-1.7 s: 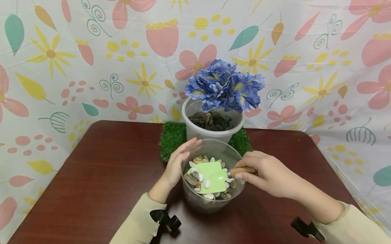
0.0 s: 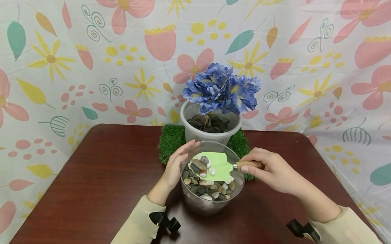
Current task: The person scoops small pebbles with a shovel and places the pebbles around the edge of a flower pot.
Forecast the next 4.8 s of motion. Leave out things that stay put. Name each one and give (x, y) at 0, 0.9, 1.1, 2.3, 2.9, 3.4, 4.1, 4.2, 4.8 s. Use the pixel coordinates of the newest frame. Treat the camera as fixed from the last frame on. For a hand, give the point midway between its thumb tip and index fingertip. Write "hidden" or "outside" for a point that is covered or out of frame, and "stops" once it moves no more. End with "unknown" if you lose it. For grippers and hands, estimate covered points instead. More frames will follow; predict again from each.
light green shovel with wooden handle: (222, 167) (220, 156) (220, 153) (227, 138) (231, 135) (234, 132) (236, 128) stops
scoop of mixed pebbles: (201, 166) (199, 154) (199, 151) (209, 134) (214, 129) (217, 126) (221, 123) stops
right hand: (247, 168) (245, 157) (244, 155) (251, 142) (255, 138) (257, 135) (259, 131) stops

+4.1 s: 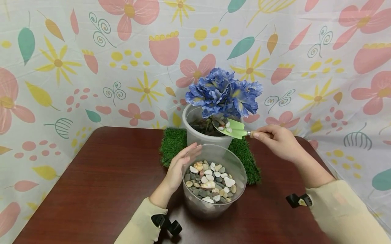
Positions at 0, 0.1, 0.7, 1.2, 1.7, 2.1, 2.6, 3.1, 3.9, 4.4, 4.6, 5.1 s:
light green shovel with wooden handle: (238, 131) (238, 131) (239, 128) (239, 126) (238, 126) (238, 125) (237, 125) (236, 122) (238, 129) (235, 132) (234, 133) (232, 137)
right hand: (260, 134) (260, 134) (260, 132) (261, 130) (260, 129) (259, 128) (259, 129) (262, 131) (264, 140) (260, 143) (259, 143) (257, 144)

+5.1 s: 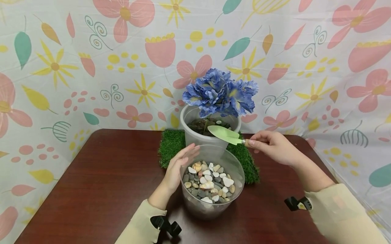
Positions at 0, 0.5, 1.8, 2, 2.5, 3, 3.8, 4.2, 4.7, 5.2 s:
light green shovel with wooden handle: (230, 137) (226, 149) (223, 162) (224, 163) (218, 169) (214, 172) (211, 175) (207, 177) stops
right hand: (255, 143) (254, 151) (245, 165) (246, 166) (240, 173) (233, 176) (232, 178) (226, 180) stops

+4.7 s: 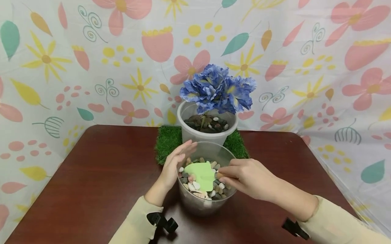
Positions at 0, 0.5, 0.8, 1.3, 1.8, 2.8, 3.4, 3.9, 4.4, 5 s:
light green shovel with wooden handle: (205, 176) (205, 175) (206, 176) (207, 179) (212, 180) (215, 181) (216, 177) (216, 175) (216, 172) (217, 169)
scoop of mixed pebbles: (192, 182) (191, 180) (190, 181) (191, 182) (193, 183) (194, 180) (194, 173) (195, 170) (197, 167) (199, 162)
right hand: (225, 178) (224, 178) (226, 176) (227, 180) (236, 180) (240, 182) (242, 180) (243, 179) stops

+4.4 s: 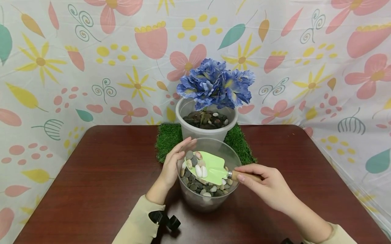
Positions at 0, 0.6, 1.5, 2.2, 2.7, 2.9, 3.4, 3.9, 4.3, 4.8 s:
light green shovel with wooden handle: (216, 169) (217, 166) (218, 157) (219, 151) (220, 146) (220, 144) (220, 138) (220, 133) (220, 128) (219, 125)
scoop of mixed pebbles: (197, 165) (198, 160) (200, 152) (202, 146) (203, 140) (203, 138) (203, 133) (203, 128) (203, 124) (202, 122)
right hand: (244, 175) (244, 173) (244, 165) (244, 160) (246, 153) (245, 151) (245, 145) (245, 138) (245, 133) (243, 129)

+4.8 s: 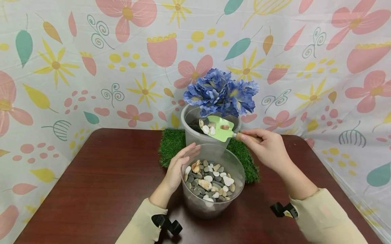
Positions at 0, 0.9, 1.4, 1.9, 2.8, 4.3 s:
light green shovel with wooden handle: (224, 131) (223, 126) (223, 125) (221, 125) (220, 124) (217, 120)
right hand: (247, 136) (245, 130) (245, 129) (243, 127) (239, 126) (236, 121)

